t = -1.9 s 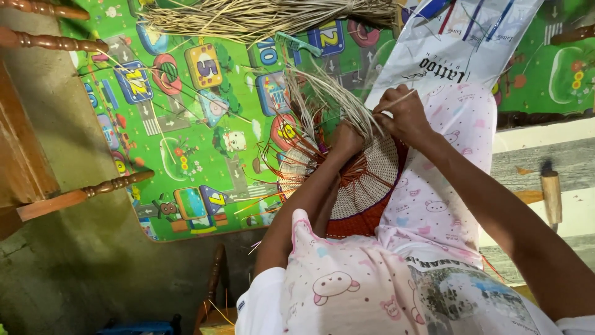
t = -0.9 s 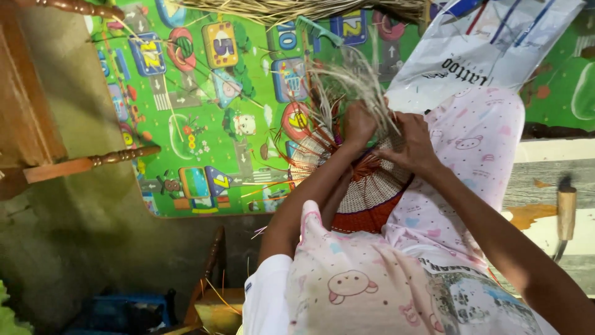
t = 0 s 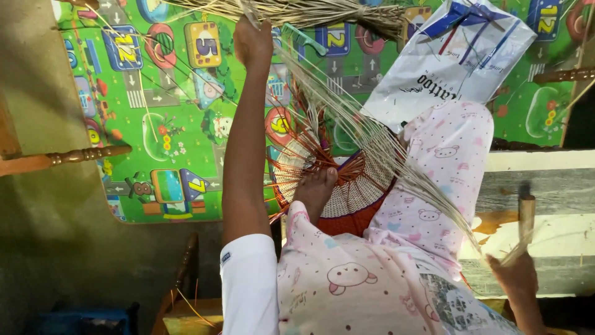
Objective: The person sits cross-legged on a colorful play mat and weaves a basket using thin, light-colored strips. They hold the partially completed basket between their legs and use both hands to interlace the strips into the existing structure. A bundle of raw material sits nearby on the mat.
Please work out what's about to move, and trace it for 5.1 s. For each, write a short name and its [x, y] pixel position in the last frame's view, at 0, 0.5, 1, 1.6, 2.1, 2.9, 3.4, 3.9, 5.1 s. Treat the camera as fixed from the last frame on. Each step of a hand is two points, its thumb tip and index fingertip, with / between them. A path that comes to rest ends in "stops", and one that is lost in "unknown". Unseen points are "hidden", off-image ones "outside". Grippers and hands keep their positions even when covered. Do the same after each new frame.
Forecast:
left hand: [269, 22]/[253, 20] [379, 137]/[384, 131] [382, 131]/[379, 125] [384, 126]/[376, 132] [388, 117]/[385, 119] [393, 121]/[392, 115] [383, 122]/[377, 122] [383, 117]/[380, 118] [295, 136]/[288, 127]
right hand: [490, 252]/[516, 242] [419, 142]/[414, 135] [389, 119]/[391, 118] [441, 63]/[435, 59] [442, 84]/[435, 81] [426, 86]/[418, 84] [380, 139]/[380, 125] [476, 55]/[456, 51] [357, 146]/[354, 147]

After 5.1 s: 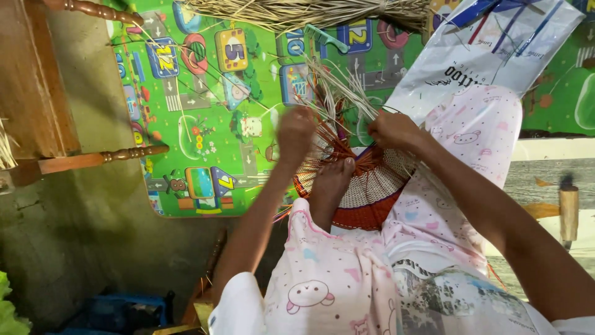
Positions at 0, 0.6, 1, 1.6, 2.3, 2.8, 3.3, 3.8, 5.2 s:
partly woven red and cream basket: [355, 171] [355, 173] [359, 175] [358, 163] [369, 165] [364, 163] [367, 154] [363, 152] [371, 157]
left hand: [310, 126]/[303, 118] [365, 179]/[360, 185] [359, 179]/[353, 170] [210, 280]/[210, 251] [386, 216]/[368, 213] [375, 193]/[367, 199] [378, 144]/[370, 149] [365, 148]/[361, 153] [326, 155]/[325, 155]
right hand: [373, 136]/[370, 138] [370, 133]/[370, 132] [404, 119]/[401, 115] [424, 121]/[417, 117] [418, 137]/[412, 131] [401, 142]/[417, 120] [457, 148]/[453, 130] [420, 161]/[415, 139] [354, 180]/[349, 169]

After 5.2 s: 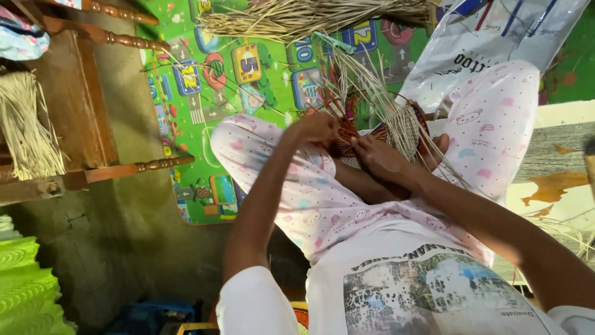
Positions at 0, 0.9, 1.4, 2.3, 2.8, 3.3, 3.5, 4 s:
partly woven red and cream basket: [374, 133] [374, 118] [371, 116] [375, 122] [369, 123] [376, 121] [372, 126] [373, 127]
left hand: [330, 135]/[330, 137] [288, 219]/[270, 221] [377, 94]/[372, 98] [377, 96]/[377, 96] [381, 113]/[382, 112] [382, 112]/[385, 113] [386, 113]/[384, 110] [383, 117]/[380, 118]
right hand: [359, 156]/[353, 147] [363, 133]/[357, 130] [412, 104]/[406, 102] [416, 99]/[414, 99] [408, 108]/[397, 94] [431, 29]/[427, 31] [394, 124]/[400, 114] [396, 116]/[401, 114]

